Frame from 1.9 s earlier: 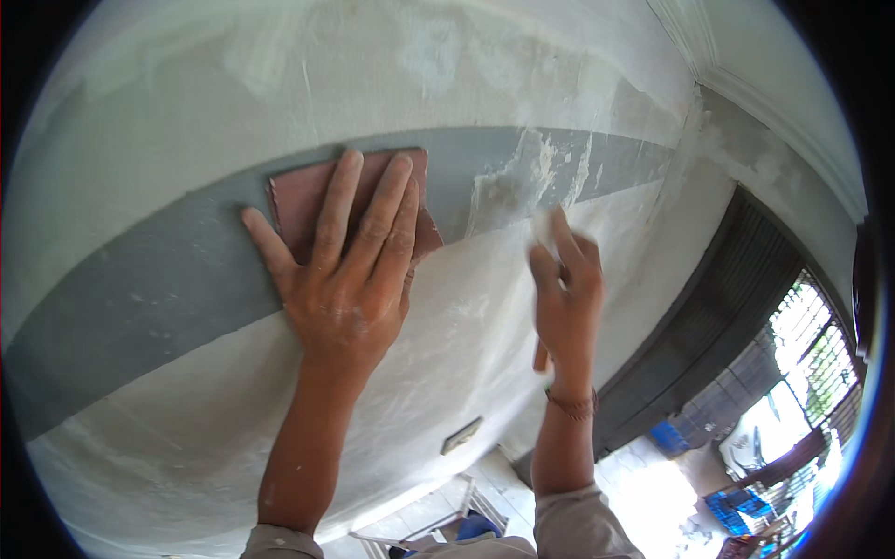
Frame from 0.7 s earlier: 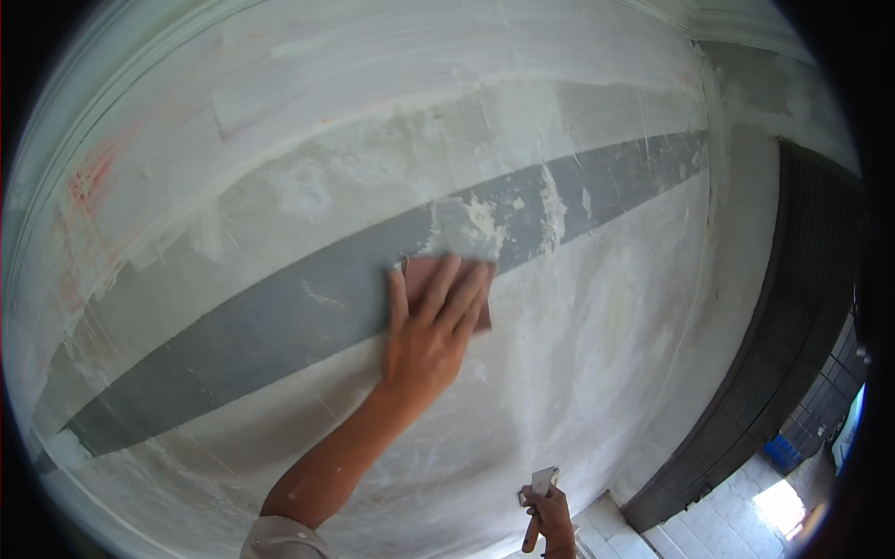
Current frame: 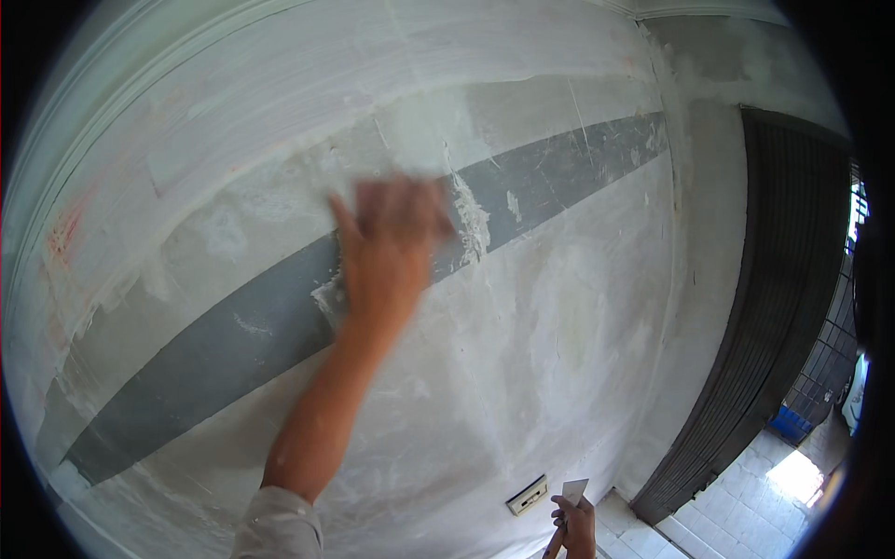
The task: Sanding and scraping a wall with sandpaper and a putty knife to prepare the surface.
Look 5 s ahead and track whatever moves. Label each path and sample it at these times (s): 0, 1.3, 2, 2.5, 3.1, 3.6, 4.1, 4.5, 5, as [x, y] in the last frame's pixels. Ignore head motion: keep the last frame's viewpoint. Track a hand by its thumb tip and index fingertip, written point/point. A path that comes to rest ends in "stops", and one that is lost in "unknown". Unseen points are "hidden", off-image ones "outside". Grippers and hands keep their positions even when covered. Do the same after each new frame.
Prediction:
reddish-brown sandpaper sheet: [401, 212] [212, 318] [335, 295] [301, 260] [315, 307] [291, 299] [278, 323] [220, 372] [226, 372]
putty knife with wooden handle: [566, 514] [536, 484] [532, 485] [536, 491] [524, 494] [435, 355] [379, 307] [372, 301] [375, 318]
left hand: [446, 267]/[454, 234] [259, 330]/[254, 283] [357, 308]/[351, 268] [338, 284]/[338, 245] [336, 324]/[340, 285] [319, 317]/[323, 281] [295, 335]/[299, 310] [241, 380]/[234, 351] [249, 376]/[242, 349]
right hand: [559, 498]/[557, 496] [523, 469]/[522, 471] [517, 473]/[517, 472] [519, 479]/[517, 474] [509, 483]/[506, 476] [421, 376]/[433, 302] [367, 335]/[354, 271] [357, 329]/[348, 262] [360, 334]/[354, 269]

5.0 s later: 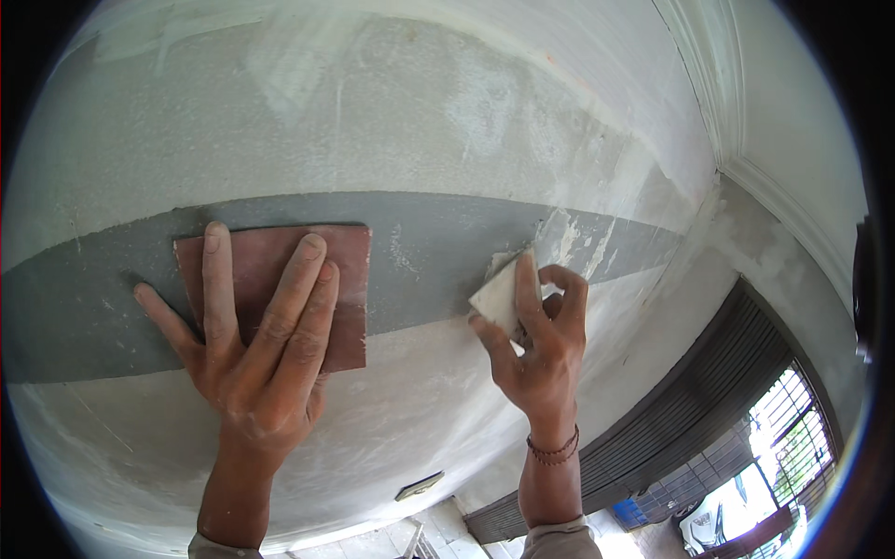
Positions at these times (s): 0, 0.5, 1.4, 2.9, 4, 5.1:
reddish-brown sandpaper sheet: [277, 296] [278, 303] [304, 314] [327, 300] [326, 313] [331, 313]
putty knife with wooden handle: [517, 310] [514, 299] [502, 315] [549, 325] [536, 341] [534, 342]
left hand: [322, 318]/[331, 272] [326, 331]/[334, 276] [357, 348]/[359, 295] [366, 342]/[381, 299] [361, 342]/[377, 304] [371, 346]/[380, 307]
right hand: [474, 314]/[523, 251] [472, 303]/[522, 253] [469, 303]/[523, 261] [519, 270]/[552, 270] [529, 273]/[561, 261] [530, 270]/[563, 256]

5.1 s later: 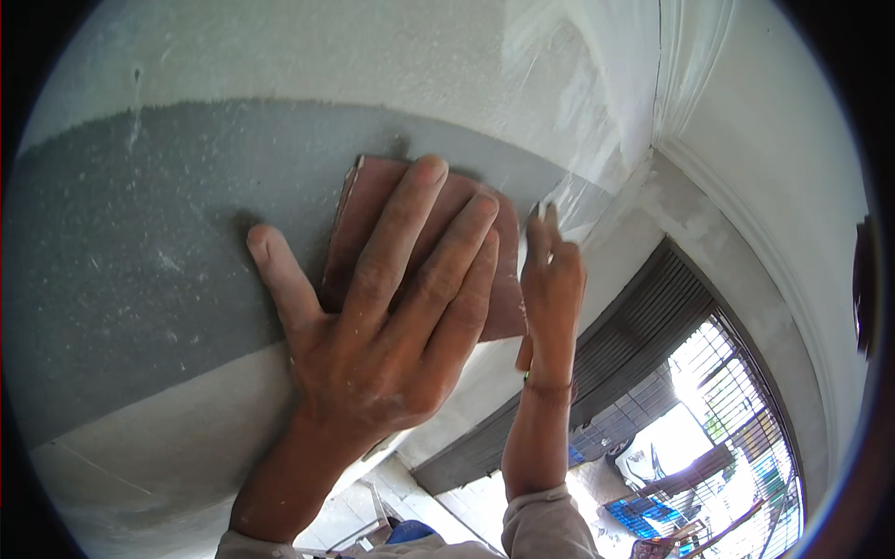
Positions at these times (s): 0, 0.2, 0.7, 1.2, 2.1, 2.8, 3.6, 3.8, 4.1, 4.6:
reddish-brown sandpaper sheet: [424, 252] [422, 241] [424, 250] [425, 233] hidden [431, 234] [427, 238] [425, 236] [422, 236] [391, 215]
putty knife with wooden handle: [536, 279] [531, 275] [544, 261] [539, 273] [533, 276] [552, 255] [552, 264] [551, 266] [541, 275] [467, 418]
right hand: [539, 218]/[554, 208] [539, 220]/[555, 210] [540, 217]/[554, 207] [544, 211]/[559, 204] [538, 208]/[552, 204] [554, 201]/[564, 197] [547, 214]/[561, 207] [546, 212]/[563, 203] [545, 215]/[558, 200] [471, 382]/[471, 366]

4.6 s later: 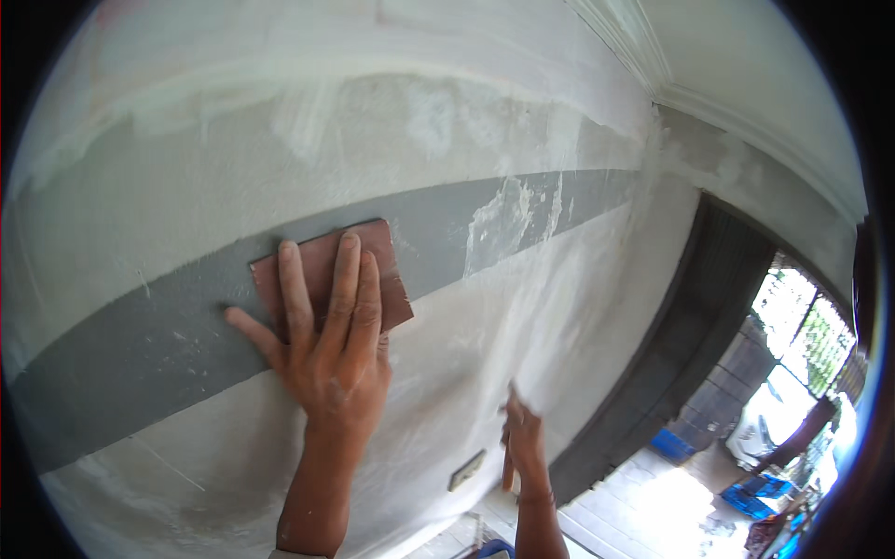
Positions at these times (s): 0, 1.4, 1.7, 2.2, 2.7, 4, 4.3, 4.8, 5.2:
reddish-brown sandpaper sheet: [331, 282] [445, 265] [490, 269] [452, 182] [400, 256] [344, 259] stops
putty knife with wooden handle: [510, 436] [505, 491] [494, 521] [513, 441] [518, 279] stops
left hand: [380, 305]/[384, 261] [439, 287]/[473, 254] [482, 285]/[511, 258] [468, 240]/[487, 216] [398, 285]/[429, 251] [373, 292]/[383, 247] [383, 290]/[381, 244] [390, 293]/[377, 245] [367, 285]/[376, 243]
right hand: [507, 401]/[510, 386] [503, 471]/[494, 471] [488, 531]/[476, 522] [509, 431]/[504, 417] [515, 259]/[520, 251] [515, 233]/[533, 242] stops

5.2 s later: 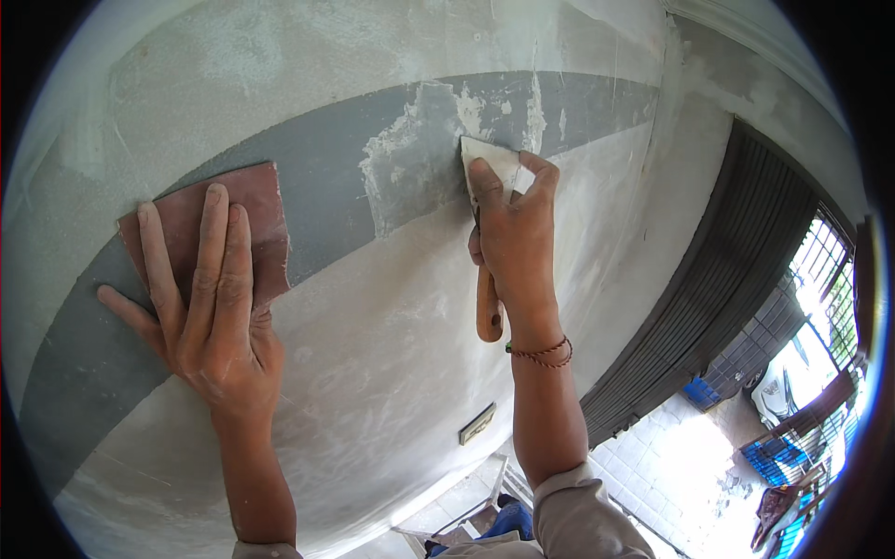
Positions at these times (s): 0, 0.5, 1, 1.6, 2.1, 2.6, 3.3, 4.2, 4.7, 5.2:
reddish-brown sandpaper sheet: [210, 240] [213, 241] [216, 246] [219, 244] [218, 247] [221, 248] [216, 248] [452, 215] [440, 448] hidden
putty knife with wooden handle: [491, 217] [519, 187] [497, 187] [480, 197] [488, 183] [481, 195] [490, 186] [541, 408] [539, 440] hidden
left hand: [251, 268]/[248, 213] [259, 263]/[255, 213] [275, 276]/[250, 216] [276, 276]/[254, 216] [270, 278]/[255, 219] [272, 282]/[256, 219] [263, 277]/[249, 218] [457, 250]/[480, 228] [450, 459]/[459, 440] [355, 528]/[354, 527]
right hand: [477, 168]/[515, 174] [502, 171]/[513, 161] [472, 160]/[480, 157] [473, 178]/[472, 169] [484, 185]/[473, 158] [486, 181]/[477, 156] [492, 194]/[487, 170] [546, 392]/[545, 384] [537, 423]/[537, 414] [477, 527]/[472, 521]

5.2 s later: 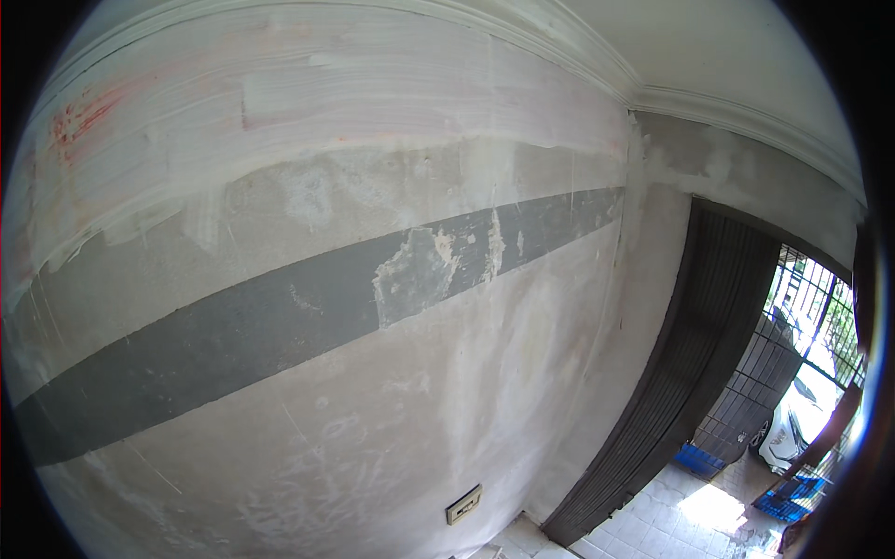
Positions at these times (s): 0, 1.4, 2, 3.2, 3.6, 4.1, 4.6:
reddish-brown sandpaper sheet: hidden hidden [388, 553] [342, 532] [349, 537] [362, 553] [364, 542]
putty knife with wooden handle: hidden hidden [406, 535] [396, 555] [412, 533] [405, 537] [412, 531]
left hand: outside outside/[354, 554] outside outside/[339, 521] outside/[334, 513] [322, 544]/[338, 535] outside/[347, 532]
right hand: outside [394, 549]/[393, 546] [394, 551]/[401, 547] [360, 558]/[365, 535] [373, 543]/[382, 524] [385, 557]/[382, 549] [386, 546]/[389, 545]

